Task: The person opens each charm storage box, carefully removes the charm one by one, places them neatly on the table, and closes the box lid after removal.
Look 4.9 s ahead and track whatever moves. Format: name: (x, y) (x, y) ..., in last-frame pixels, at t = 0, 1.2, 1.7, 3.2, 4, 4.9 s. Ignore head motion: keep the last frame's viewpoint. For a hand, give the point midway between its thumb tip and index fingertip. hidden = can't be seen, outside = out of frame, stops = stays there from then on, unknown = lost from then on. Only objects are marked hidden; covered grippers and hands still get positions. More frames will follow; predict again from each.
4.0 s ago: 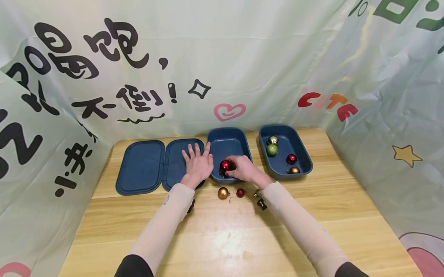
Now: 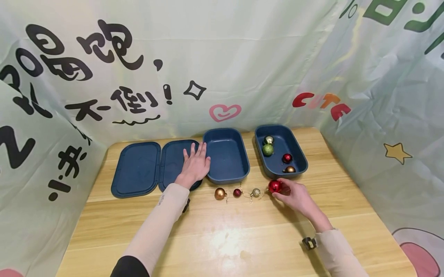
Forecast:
right hand: (280, 189) (279, 192) (279, 191) (280, 190) (283, 155) (276, 144)

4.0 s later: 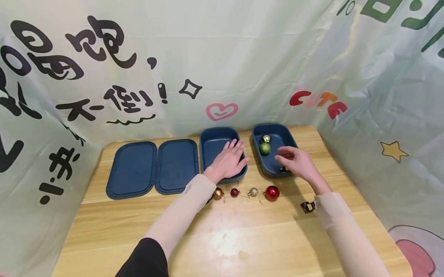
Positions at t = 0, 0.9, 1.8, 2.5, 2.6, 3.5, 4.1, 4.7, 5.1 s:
green glitter ornament ball: (265, 148) (265, 148) (265, 148) (266, 148) (266, 147) (271, 150) (267, 159) (251, 171) (238, 186)
left hand: (251, 150) (267, 155) (267, 155) (267, 156) (267, 156) (265, 154) (238, 158) (223, 161) (222, 161)
right hand: (281, 155) (273, 142) (270, 146) (270, 147) (271, 146) (277, 149) (271, 159) (256, 171) (244, 187)

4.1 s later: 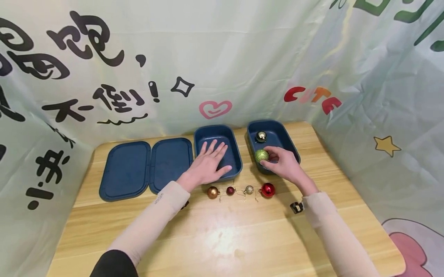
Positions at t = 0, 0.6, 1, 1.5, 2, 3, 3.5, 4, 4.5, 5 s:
green glitter ornament ball: (262, 156) (246, 169) (234, 184) (221, 199) (213, 209) (212, 218) stops
left hand: (233, 156) (217, 160) (217, 160) unknown
right hand: (266, 156) (251, 169) (239, 185) (225, 200) (217, 211) (215, 221) stops

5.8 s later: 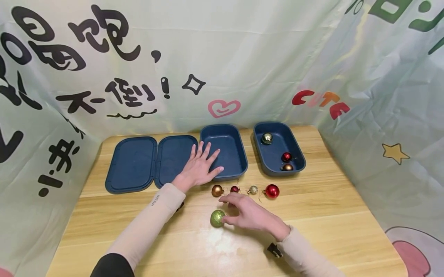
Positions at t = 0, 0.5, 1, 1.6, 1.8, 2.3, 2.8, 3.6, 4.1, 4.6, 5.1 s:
right hand: (224, 212) (251, 176) (274, 146) (275, 135) (275, 134) (274, 133) (273, 136) (269, 139) (271, 141) stops

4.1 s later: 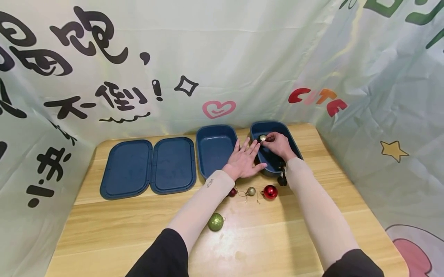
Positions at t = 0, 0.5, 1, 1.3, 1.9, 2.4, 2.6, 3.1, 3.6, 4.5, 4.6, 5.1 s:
gold mirror ornament ball: (262, 138) (264, 140) (264, 141) (263, 144) (250, 160) (243, 173) (240, 180) (235, 192) (233, 201) (232, 216) stops
left hand: (267, 154) (267, 154) (258, 156) (246, 161) (228, 162) stops
right hand: (269, 141) (270, 141) (270, 143) (269, 146) (256, 161) (248, 174) (246, 181) (241, 193) (238, 203) (237, 218) stops

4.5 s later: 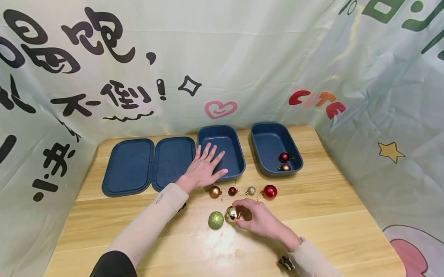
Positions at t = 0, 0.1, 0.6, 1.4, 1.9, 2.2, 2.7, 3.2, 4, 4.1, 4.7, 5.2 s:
right hand: (237, 216) (237, 216) (238, 216) (239, 215) (239, 215) (239, 215) (239, 215) (254, 191) (289, 148) (290, 147) (289, 149) (286, 151)

